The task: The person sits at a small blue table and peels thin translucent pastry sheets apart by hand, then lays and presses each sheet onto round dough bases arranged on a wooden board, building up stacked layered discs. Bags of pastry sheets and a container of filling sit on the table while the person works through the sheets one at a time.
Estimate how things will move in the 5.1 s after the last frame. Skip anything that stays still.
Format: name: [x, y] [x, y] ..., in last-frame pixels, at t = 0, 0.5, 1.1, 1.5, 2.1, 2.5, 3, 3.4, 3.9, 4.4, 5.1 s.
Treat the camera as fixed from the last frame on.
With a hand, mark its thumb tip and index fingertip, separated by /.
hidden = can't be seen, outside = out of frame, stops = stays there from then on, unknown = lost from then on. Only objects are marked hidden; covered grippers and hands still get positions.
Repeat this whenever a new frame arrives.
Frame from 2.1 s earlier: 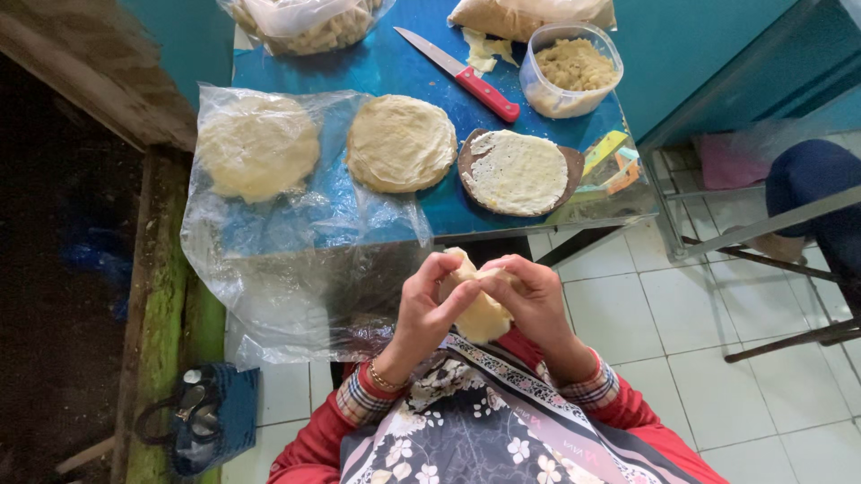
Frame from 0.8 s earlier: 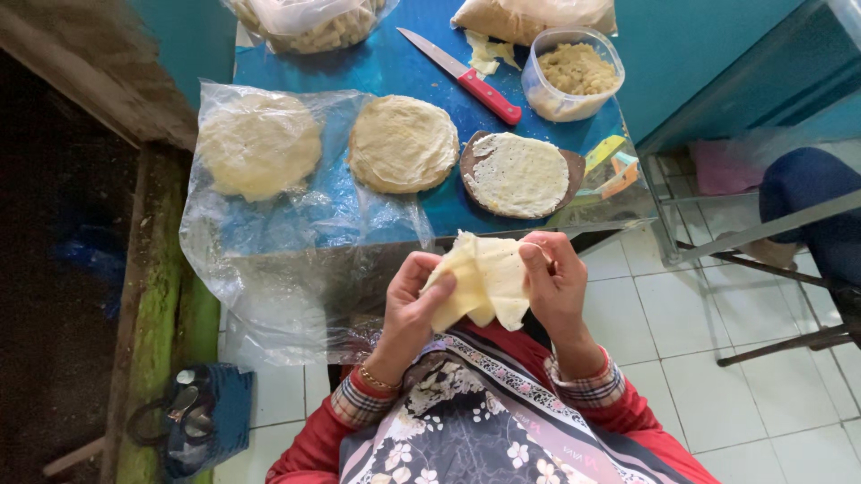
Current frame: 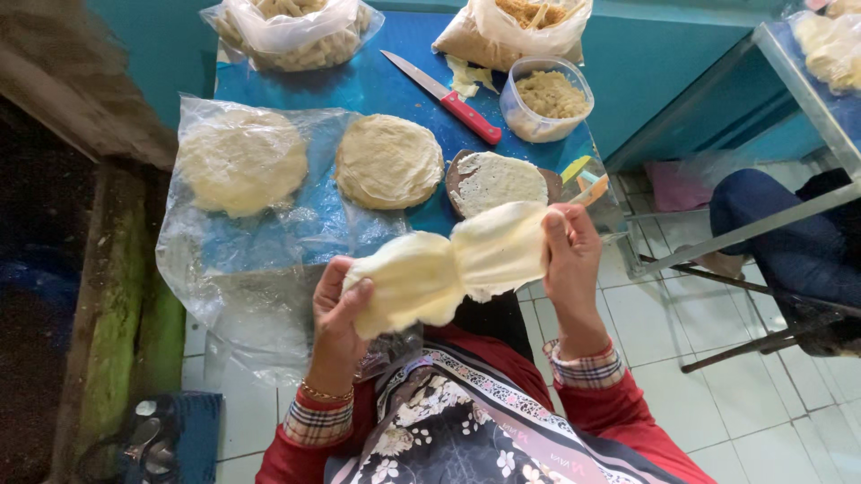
thin pale pastry sheet: [500, 247] [517, 177] [498, 190] [498, 190] [506, 183] [506, 184] [509, 184] stops
thin pale pastry sheet: [404, 282] [348, 299] [361, 303] [375, 307] [376, 307] [375, 307] [375, 307] [375, 307] [415, 286] [439, 290] [446, 293]
left hand: [366, 280]/[361, 271] [345, 280]/[339, 273] [363, 283]/[357, 277] [374, 286]/[370, 281] [379, 285]/[373, 281] [378, 287]/[373, 282] [379, 286]/[373, 282] [377, 287]/[373, 282] [411, 265]/[411, 252] [439, 284]/[442, 274] [439, 293]/[434, 299]
right hand: [553, 213]/[545, 216] [536, 137]/[531, 139] [506, 158]/[508, 154] [507, 165]/[518, 144] [468, 216]/[475, 210] [469, 205]/[476, 203] [465, 208]/[471, 204] [465, 203]/[470, 199] [457, 247]/[461, 236] [449, 277]/[452, 270] [479, 260]/[452, 264]

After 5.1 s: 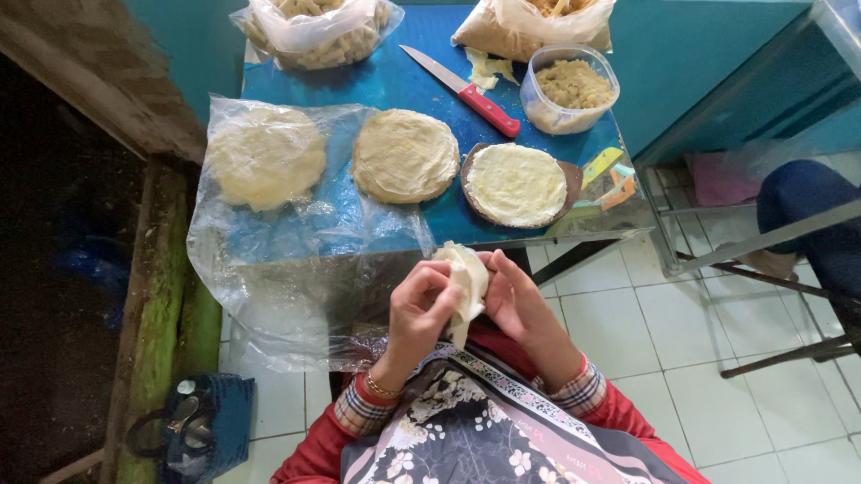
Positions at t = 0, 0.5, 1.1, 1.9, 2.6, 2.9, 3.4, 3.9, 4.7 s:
thin pale pastry sheet: hidden hidden hidden [517, 270] [517, 206] [511, 197] [499, 184] [510, 181] [516, 180]
thin pale pastry sheet: [464, 288] [469, 294] [476, 291] [417, 285] [369, 281] [371, 280] [375, 277] [381, 278] [390, 280]
left hand: [457, 288]/[452, 294] [449, 282]/[455, 272] [462, 280]/[464, 273] [372, 264]/[377, 267] [360, 264]/[357, 268] [364, 262]/[363, 265] [368, 259]/[364, 261] [376, 262]/[373, 264] [388, 263]/[386, 266]
right hand: [499, 256]/[471, 260] [486, 272]/[480, 266] [491, 260]/[477, 261] [563, 236]/[550, 235] [517, 159]/[517, 157] [505, 157]/[504, 156] [504, 141]/[504, 138] [523, 139]/[528, 135] [545, 148]/[555, 130]

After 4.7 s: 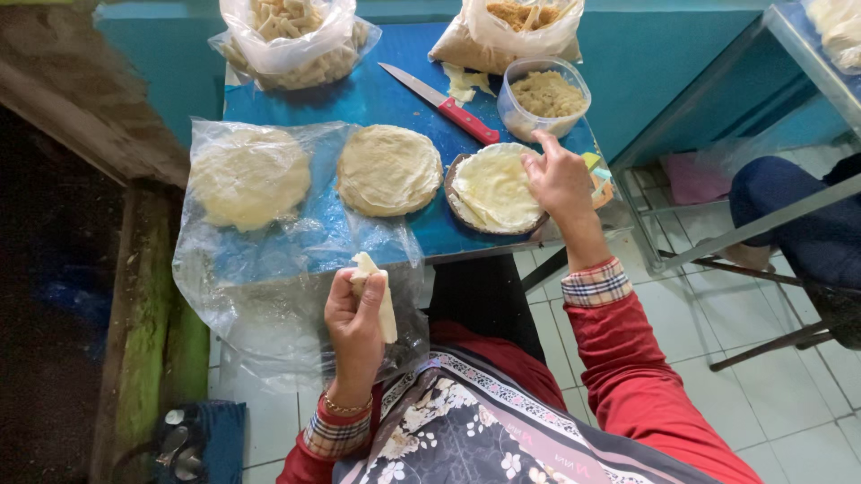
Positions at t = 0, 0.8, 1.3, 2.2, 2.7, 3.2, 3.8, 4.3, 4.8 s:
thin pale pastry sheet: [378, 294] [381, 293] [411, 289] [504, 265] [495, 190] [495, 188] [500, 176] [499, 186] [510, 137]
left hand: [375, 278]/[373, 281] [378, 276]/[377, 281] [410, 274]/[413, 268] [471, 262]/[462, 259] [469, 165]/[465, 151] [459, 163]/[459, 155] [468, 155]/[465, 155] [460, 197]/[460, 197] [482, 105]/[481, 99]
right hand: [523, 157]/[532, 140] [492, 200]/[495, 195] [474, 228]/[481, 204] [525, 229]/[522, 226] [515, 152]/[518, 149] [513, 151]/[515, 145] [529, 169]/[530, 161] [526, 213]/[522, 206] [549, 119]/[548, 114]

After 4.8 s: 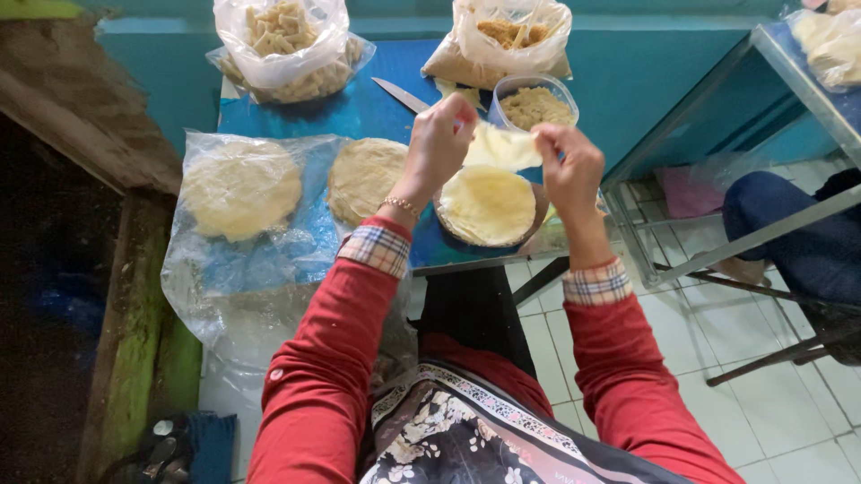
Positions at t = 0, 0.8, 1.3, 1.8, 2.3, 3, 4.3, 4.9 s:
thin pale pastry sheet: [499, 151] [486, 205] [456, 191] stops
layered yellowish pastry sheets: [371, 180] [371, 180] [371, 180] [371, 180] [371, 180] [371, 180] [363, 169] [362, 165]
left hand: [473, 120]/[472, 114] [451, 215]/[451, 216] [430, 236]/[436, 217] [349, 200]/[345, 195] [354, 205]/[348, 194] [353, 197]/[349, 190] [375, 194]/[366, 193] [369, 193]/[367, 192]
right hand: [538, 134]/[537, 128] [518, 235]/[513, 225] [534, 227]/[527, 211] [381, 205]/[385, 200] [382, 198]/[390, 194] [379, 191]/[385, 187] [378, 182]/[382, 173] [367, 186]/[371, 182]

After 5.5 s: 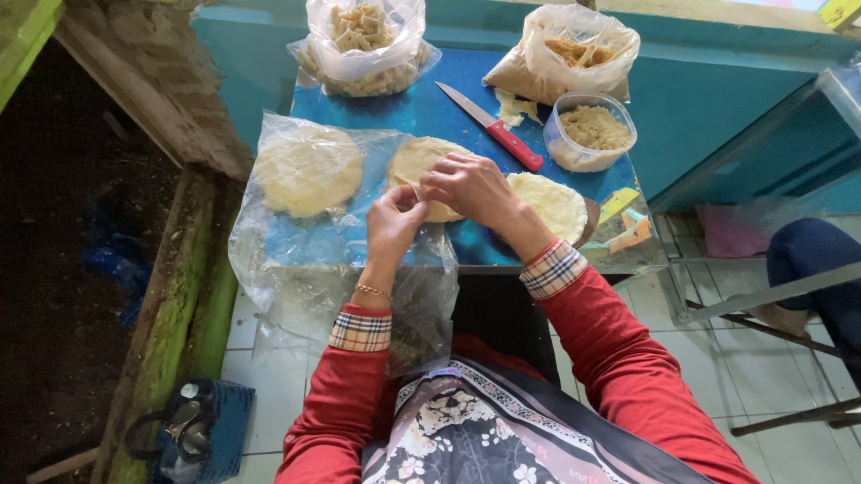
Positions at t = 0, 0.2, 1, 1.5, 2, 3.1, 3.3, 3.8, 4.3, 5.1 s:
layered yellowish pastry sheets: [425, 172] [424, 171] [431, 160] [480, 115] [491, 226] [490, 324] [493, 321] [490, 327] [488, 318] [491, 330]
left hand: [425, 201]/[420, 195] [418, 199]/[416, 199] [419, 193]/[416, 189] [419, 196]/[417, 190] [474, 223]/[457, 172] [488, 323]/[470, 302] [489, 318]/[487, 316] [481, 317]/[481, 305] [490, 332]/[487, 323] [483, 333]/[483, 312]
right hand: [430, 193]/[427, 188] [429, 194]/[425, 191] [447, 145]/[444, 143] [513, 83]/[510, 85] [505, 183]/[497, 174] [512, 317]/[508, 312] [506, 323]/[502, 318] [510, 319]/[505, 317] [494, 324]/[498, 312] [496, 314]/[495, 314]

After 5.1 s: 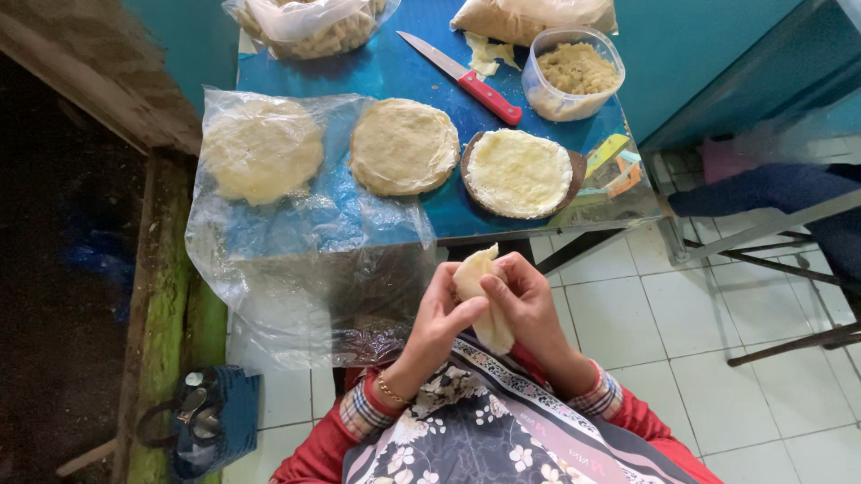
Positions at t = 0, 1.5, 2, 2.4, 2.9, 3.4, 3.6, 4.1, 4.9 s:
layered yellowish pastry sheets: [484, 298] [383, 272] [405, 277] [421, 275] [471, 253] [491, 296] [479, 301] [480, 287] [470, 291]
left hand: [476, 302]/[475, 280] [375, 253]/[379, 257] [408, 259]/[408, 264] [423, 258]/[424, 265] [451, 239]/[447, 219] [472, 275]/[480, 263] [467, 269]/[473, 269] [481, 296]/[478, 270] [477, 296]/[481, 277]
right hand: [489, 280]/[488, 280] [535, 131]/[543, 130] [530, 134]/[544, 128] [552, 193]/[557, 190] [481, 278]/[482, 247] [498, 278]/[491, 270] [496, 279]/[490, 272] [499, 283]/[495, 281] [499, 288]/[504, 282]

